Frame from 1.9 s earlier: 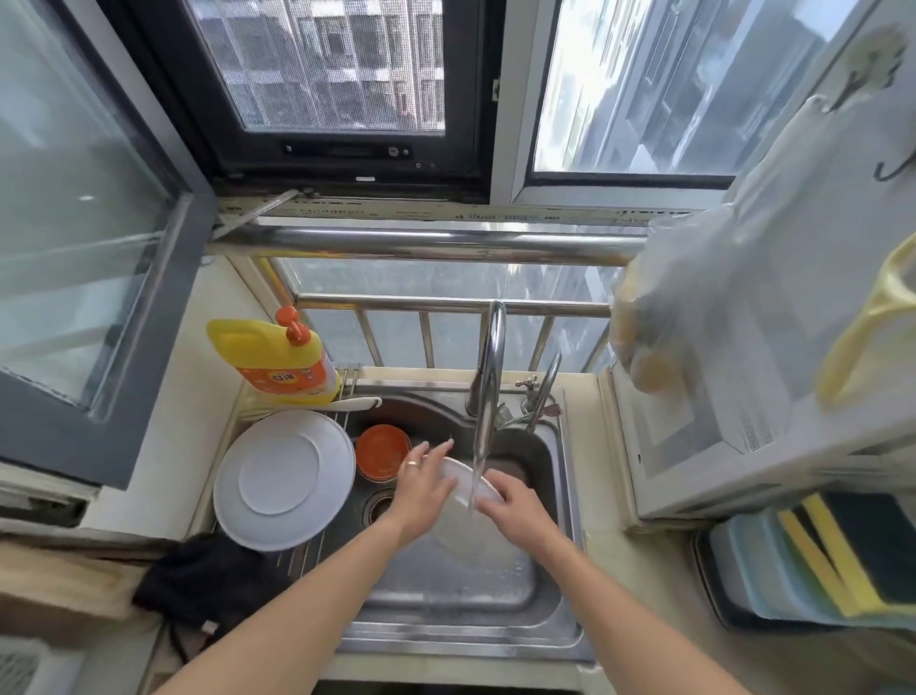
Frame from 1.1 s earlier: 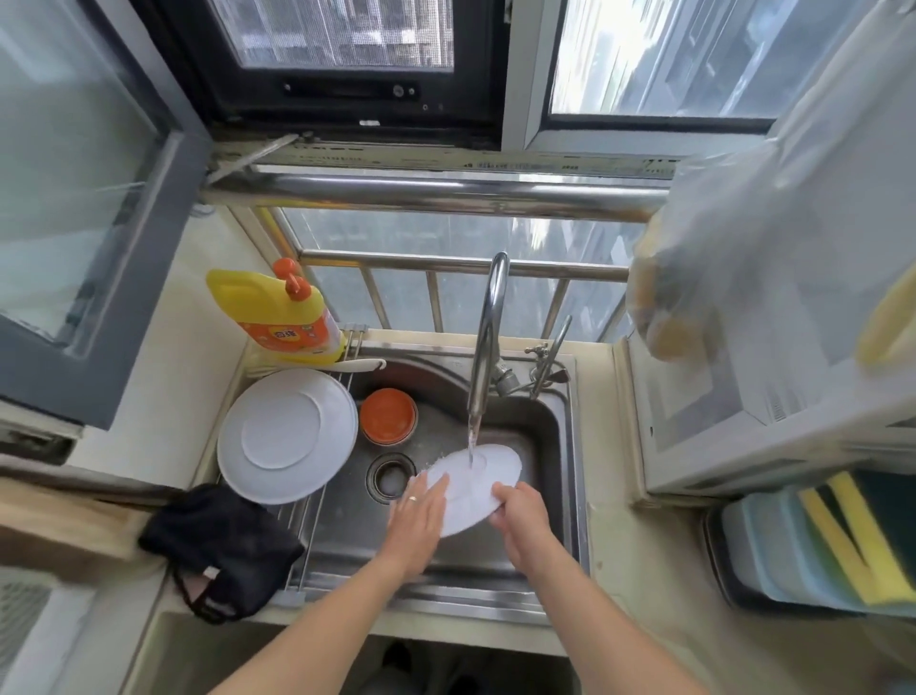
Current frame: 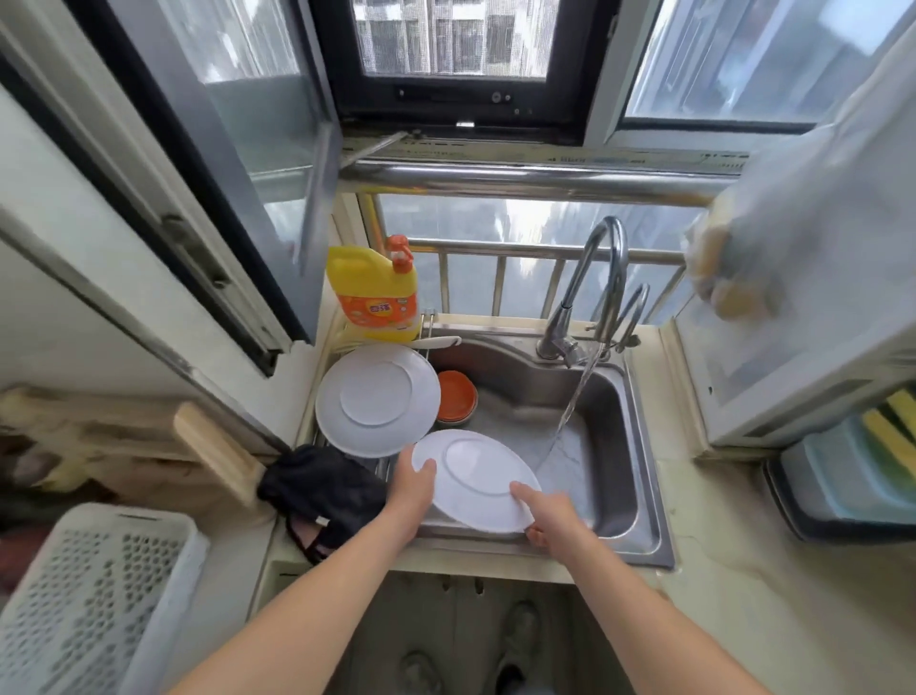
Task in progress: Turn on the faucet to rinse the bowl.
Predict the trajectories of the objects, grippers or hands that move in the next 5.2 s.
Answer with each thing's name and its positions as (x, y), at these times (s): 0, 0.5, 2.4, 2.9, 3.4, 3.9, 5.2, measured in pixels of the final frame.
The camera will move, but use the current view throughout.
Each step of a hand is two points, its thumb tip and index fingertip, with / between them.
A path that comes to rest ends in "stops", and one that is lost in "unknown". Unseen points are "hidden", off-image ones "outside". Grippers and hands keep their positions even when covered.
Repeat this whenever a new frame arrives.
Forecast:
white plate: (477, 480) (446, 434) (375, 394) stops
orange bowl: (454, 396) hidden (463, 392) (524, 434) (535, 434) (540, 431) (533, 437)
left hand: (430, 462)/(417, 439) (394, 427)/(376, 402) (456, 409)/(436, 406) (509, 454)/(499, 433) (511, 449)/(520, 431) (521, 430)/(528, 428) (516, 430)/(527, 439)
right hand: (511, 486)/(528, 503) (478, 442)/(511, 452) (538, 461)/(536, 464) (545, 435)/(548, 437) (556, 443)/(558, 438) (520, 449)/(512, 450) (525, 418)/(530, 428)

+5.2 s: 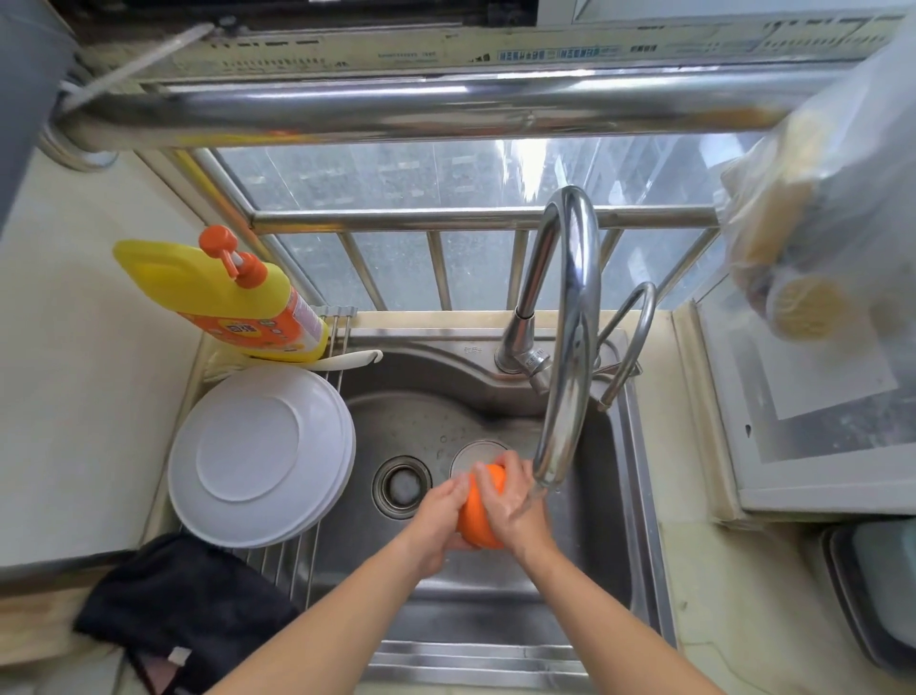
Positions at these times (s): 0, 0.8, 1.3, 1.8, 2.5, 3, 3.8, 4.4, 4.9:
orange bowl: (484, 506) (483, 557) (501, 525) (488, 527) (435, 559) (383, 482) (249, 440) stops
white bowl with dark rim: (478, 459) (478, 459) (478, 459) (478, 459) (478, 459) (478, 459) (478, 459) (478, 459) (486, 488)
left hand: (469, 479)/(486, 486) (480, 539)/(493, 545) (475, 551)/(490, 500) (459, 553)/(483, 506) (429, 510)/(427, 534) (372, 474)/(338, 446) (216, 428)/(207, 407) (424, 512)/(435, 484) (462, 519)/(463, 512)
right hand: (477, 468)/(489, 471) (497, 518)/(504, 549) (476, 549)/(485, 520) (476, 559)/(466, 572) (457, 520)/(447, 530) (372, 484)/(401, 455) (237, 432)/(280, 409) (452, 507)/(450, 509) (474, 538)/(474, 536)

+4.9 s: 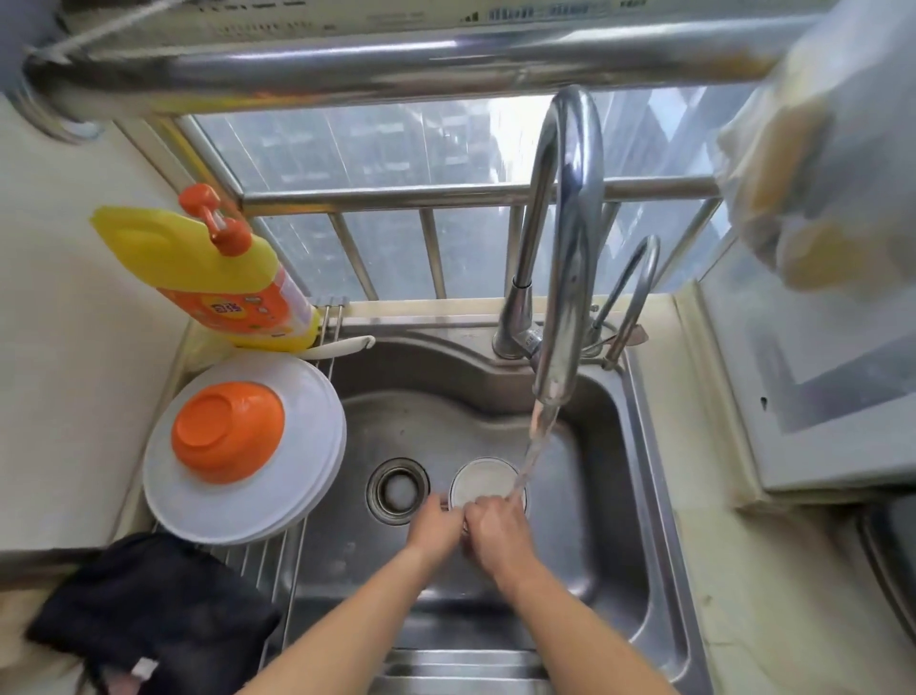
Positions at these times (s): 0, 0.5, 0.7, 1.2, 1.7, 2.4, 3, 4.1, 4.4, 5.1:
white bowl with dark rim: (487, 489) (487, 492) (486, 493) (488, 504) (486, 500) (489, 506) (504, 476) (485, 513) (478, 507) (476, 535)
left hand: (462, 519)/(462, 512) (463, 517)/(457, 509) (460, 514)/(458, 503) (454, 497)/(460, 487) (447, 490)/(457, 484) (464, 533)/(497, 483) (480, 495)/(501, 466) (467, 479)/(481, 493) (461, 489)/(478, 499) (446, 519)/(470, 521)
right hand: (474, 540)/(475, 539) (475, 527)/(476, 516) (484, 525)/(486, 514) (528, 493)/(532, 479) (506, 489)/(505, 455) (527, 502)/(526, 477) (467, 485)/(473, 488) (473, 460)/(490, 477) (473, 465)/(478, 461) (510, 496)/(497, 521)

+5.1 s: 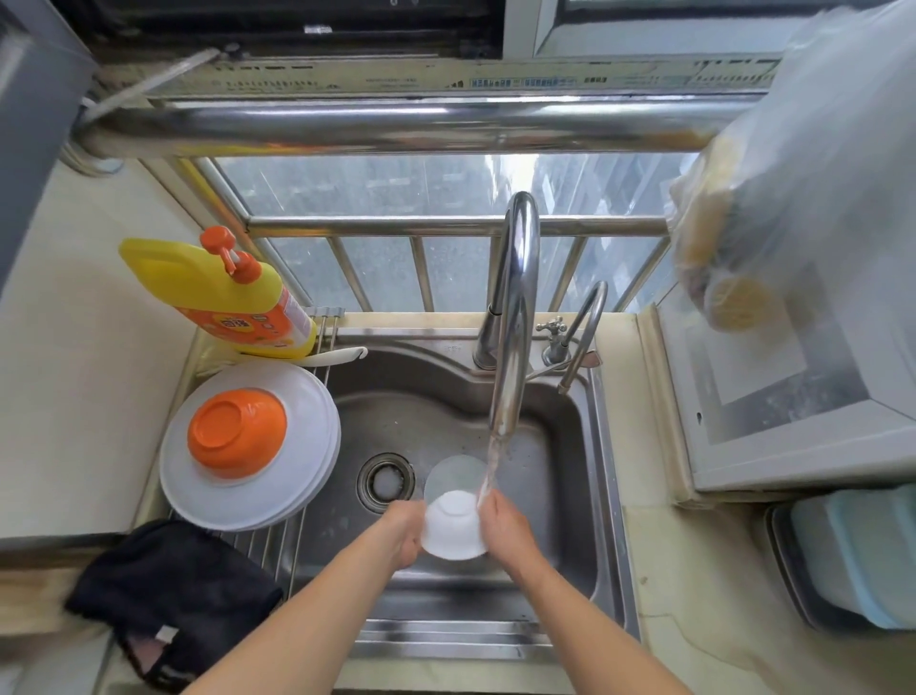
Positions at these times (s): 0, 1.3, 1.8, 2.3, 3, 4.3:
white bowl with dark rim: (454, 524) (433, 561) (382, 475) (245, 407) (223, 428) (222, 430)
left hand: (428, 510)/(449, 512) (416, 547)/(423, 573) (348, 469)/(351, 441) (229, 408)/(220, 394) (174, 427)/(184, 425) (442, 519)/(439, 507)
right hand: (484, 491)/(472, 512) (458, 536)/(455, 548) (414, 485)/(402, 465) (271, 418)/(262, 412) (254, 465)/(229, 438) (476, 532)/(474, 525)

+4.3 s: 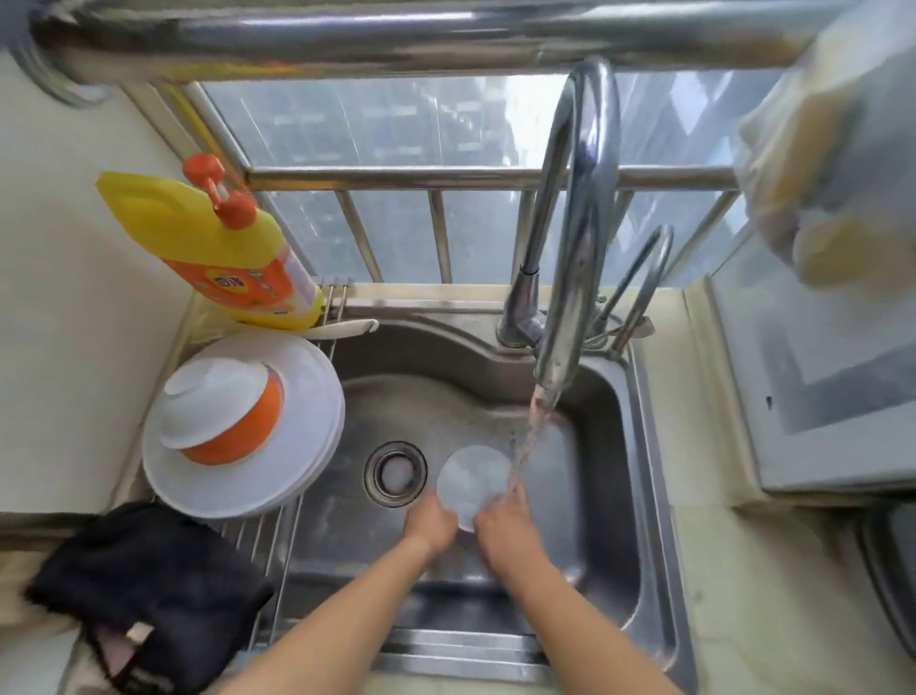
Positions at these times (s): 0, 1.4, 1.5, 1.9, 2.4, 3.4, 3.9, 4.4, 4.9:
pale bluish-white bowl: (477, 486) (506, 482) (502, 476) (493, 467) (470, 453) (491, 482) (491, 496) (490, 483) (490, 501)
left hand: (457, 516)/(453, 503) (475, 453)/(491, 449) (472, 451)/(489, 449) (469, 440)/(483, 435) (444, 430)/(455, 421) (502, 496)/(500, 461) (446, 480)/(485, 499) (486, 475)/(484, 480) (462, 510)/(494, 485)
right hand: (494, 531)/(492, 524) (468, 483)/(463, 479) (461, 502)/(447, 504) (460, 495)/(443, 459) (473, 515)/(456, 495) (497, 472)/(485, 494) (517, 463)/(500, 473) (493, 475)/(476, 499) (501, 484)/(505, 525)

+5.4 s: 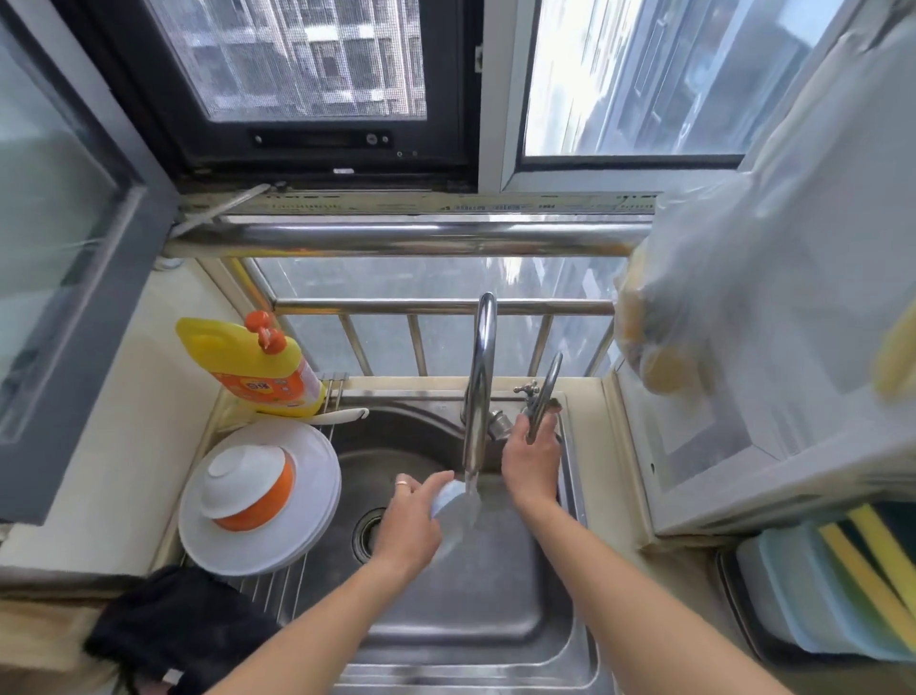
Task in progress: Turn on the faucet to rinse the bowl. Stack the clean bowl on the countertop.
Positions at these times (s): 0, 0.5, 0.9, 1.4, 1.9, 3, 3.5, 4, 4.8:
pale bluish-white bowl: (452, 516) (450, 486) (432, 485) (447, 487) (448, 479) (601, 602) (650, 610) (681, 606) (681, 606)
chrome faucet lever: (534, 420) (526, 402) stops
left hand: (425, 514)/(451, 478) (414, 536)/(452, 472) (407, 517)/(444, 473) (409, 494)/(422, 446) (413, 505)/(420, 455) (565, 613)/(576, 594) (629, 612)/(631, 596) (578, 586)/(597, 587) (169, 496)/(184, 506)
right hand: (525, 416)/(531, 414) (522, 402)/(518, 408) (491, 488)/(487, 466) (463, 494)/(462, 480) (474, 492)/(465, 473) (662, 635)/(649, 650) (719, 642)/(711, 642) (644, 616)/(649, 594) (244, 449)/(270, 476)

